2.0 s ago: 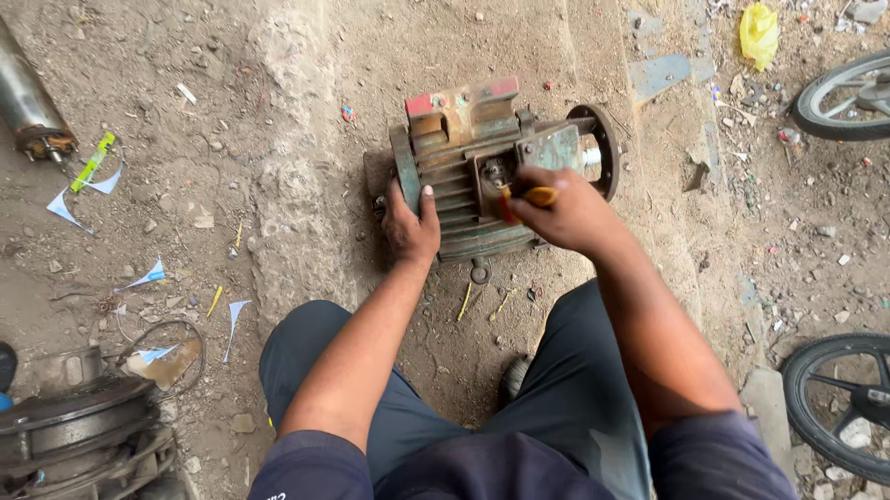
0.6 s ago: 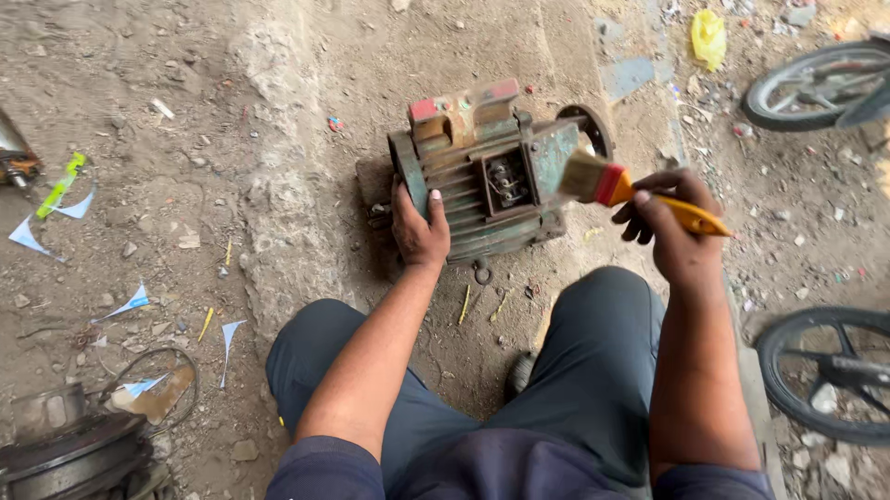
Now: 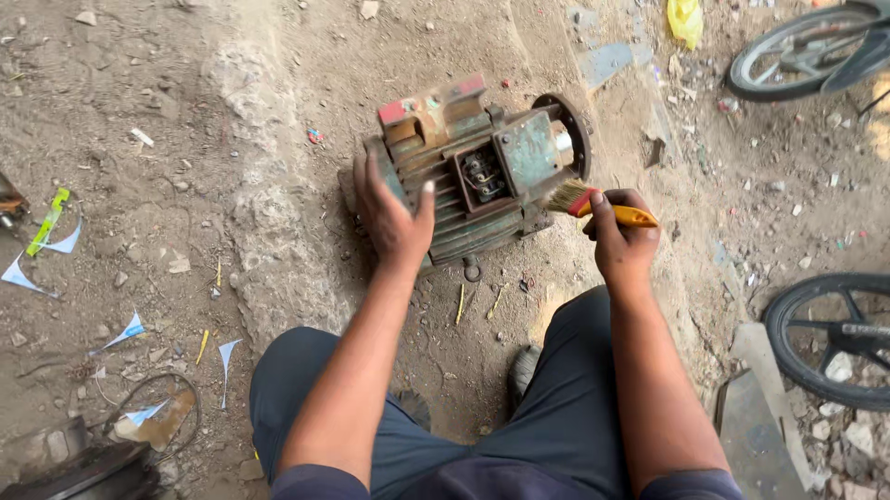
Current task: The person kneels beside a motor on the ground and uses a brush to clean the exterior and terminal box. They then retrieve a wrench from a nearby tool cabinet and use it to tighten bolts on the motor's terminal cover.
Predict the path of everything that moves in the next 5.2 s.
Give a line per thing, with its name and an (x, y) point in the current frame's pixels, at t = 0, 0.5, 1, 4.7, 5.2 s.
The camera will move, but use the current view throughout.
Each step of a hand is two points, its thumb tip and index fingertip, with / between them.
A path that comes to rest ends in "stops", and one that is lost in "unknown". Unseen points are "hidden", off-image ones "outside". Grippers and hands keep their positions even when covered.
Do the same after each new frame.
paintbrush with yellow handle: (595, 206) (616, 252) (580, 253) (529, 286) (532, 288)
left hand: (434, 179)/(373, 146) (504, 199)/(546, 119) (516, 188)/(531, 97) unknown
right hand: (597, 194)/(597, 199) (607, 254)/(614, 251) (561, 262)/(571, 253) (511, 299)/(521, 283) (515, 301)/(526, 285)

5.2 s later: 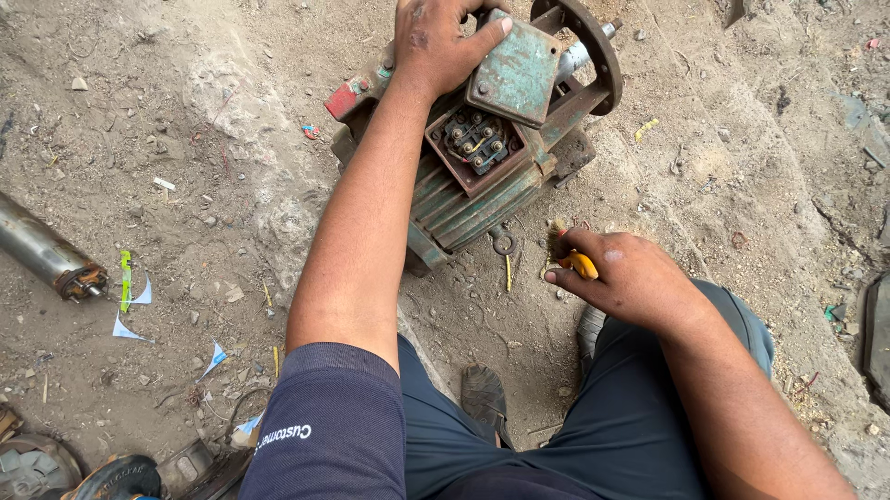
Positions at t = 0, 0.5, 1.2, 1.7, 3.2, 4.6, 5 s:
paintbrush with yellow handle: (572, 256) (582, 264) (610, 200) (580, 142) outside hidden outside
square green terminal cover: hidden (526, 81) (530, 109) (523, 112) (495, 213) hidden hidden
right hand: (551, 277)/(564, 251) (552, 281)/(571, 258) (581, 208)/(589, 186) (550, 89)/(547, 78) (508, 443)/(543, 400) unknown

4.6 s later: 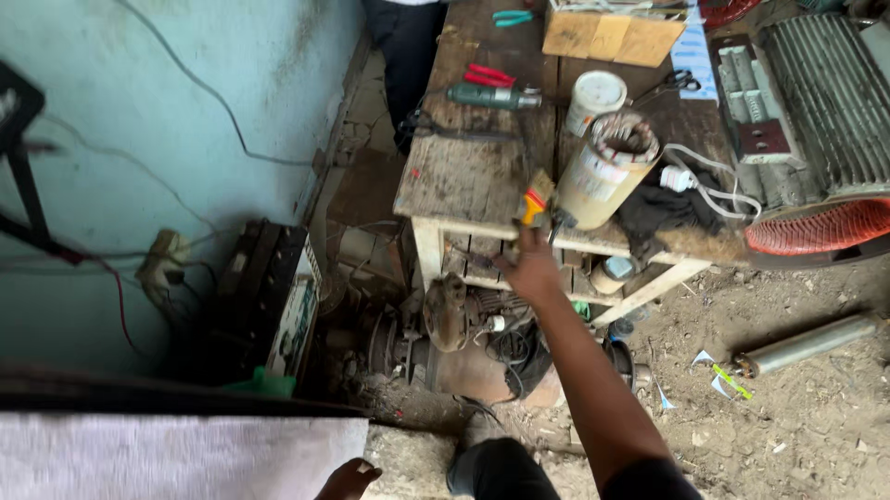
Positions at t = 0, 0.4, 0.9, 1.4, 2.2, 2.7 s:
paintbrush with yellow handle: (533, 207) (506, 149) stops
left hand: (397, 459)/(383, 462) (368, 419)/(355, 415) (335, 354)/(320, 337) (378, 265)/(363, 250) (396, 140)/(392, 136) (429, 123)/(432, 130)
right hand: (494, 257)/(512, 228) (486, 243)/(503, 224) (486, 245)/(503, 204) (485, 241)/(501, 202) (527, 283)/(535, 261) (435, 98)/(436, 88)

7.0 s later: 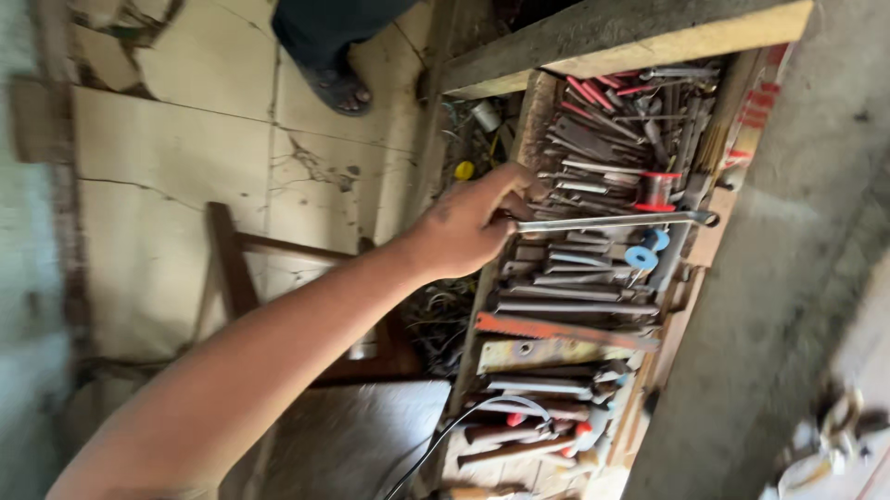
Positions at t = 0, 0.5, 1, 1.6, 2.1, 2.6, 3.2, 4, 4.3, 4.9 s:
silver ring wrench: (598, 222) (563, 321) outside outside outside outside outside outside outside outside
left hand: (508, 227)/(539, 194) (433, 319)/(468, 277) outside outside outside outside outside outside outside outside
right hand: outside/(660, 499) outside outside outside outside outside outside outside outside outside

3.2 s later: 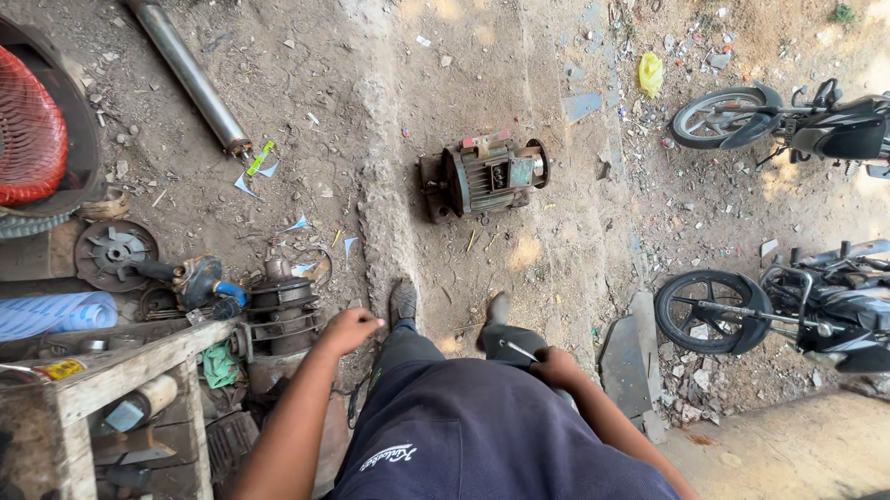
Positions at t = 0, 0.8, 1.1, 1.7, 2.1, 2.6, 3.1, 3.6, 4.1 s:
silver ring wrench: (528, 354) (558, 281) (524, 203) (507, 205) (520, 196) (529, 190) (531, 184) (532, 177) (532, 160)
left hand: (389, 322)/(377, 321) (502, 329)/(496, 329) (511, 196)/(507, 164) (507, 196)/(503, 166) (507, 198)/(505, 167) (507, 200)/(504, 169) (509, 202)/(502, 168) stops
right hand: (528, 369)/(530, 363) (554, 280)/(555, 287) (520, 195)/(515, 200) (507, 197)/(504, 204) (518, 193)/(516, 197) (524, 187)/(524, 186) (525, 183)/(529, 182) (519, 175)/(527, 178) (519, 168)/(525, 162)

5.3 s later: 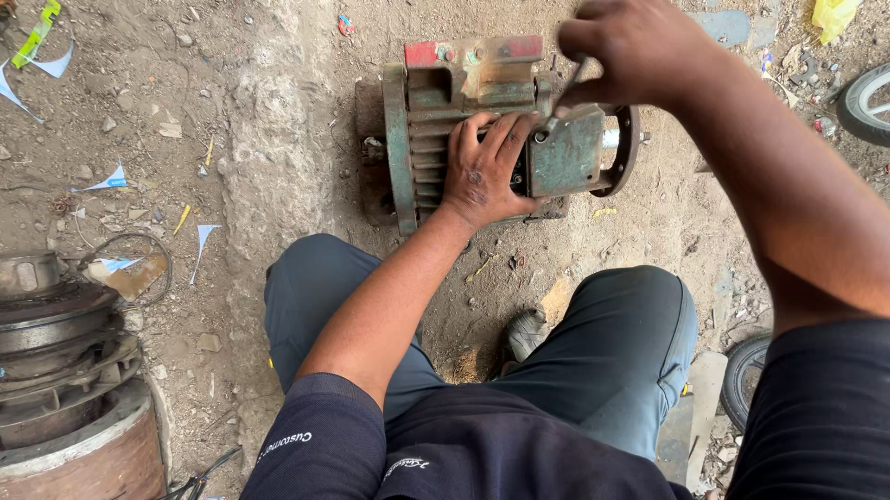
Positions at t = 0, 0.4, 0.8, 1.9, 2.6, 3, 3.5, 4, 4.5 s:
silver ring wrench: (576, 76) (614, 91) (561, 195) (581, 194) (531, 66) (485, 38) (483, 149) (527, 210) (647, 144)
right hand: (555, 109)/(566, 55) (595, 101)/(620, 91) (563, 184)/(560, 189) (572, 187)/(573, 197) (524, 87)/(525, 72) (457, 103)/(453, 77) (427, 188)/(417, 165) (502, 278)/(508, 257) (674, 182)/(670, 179)

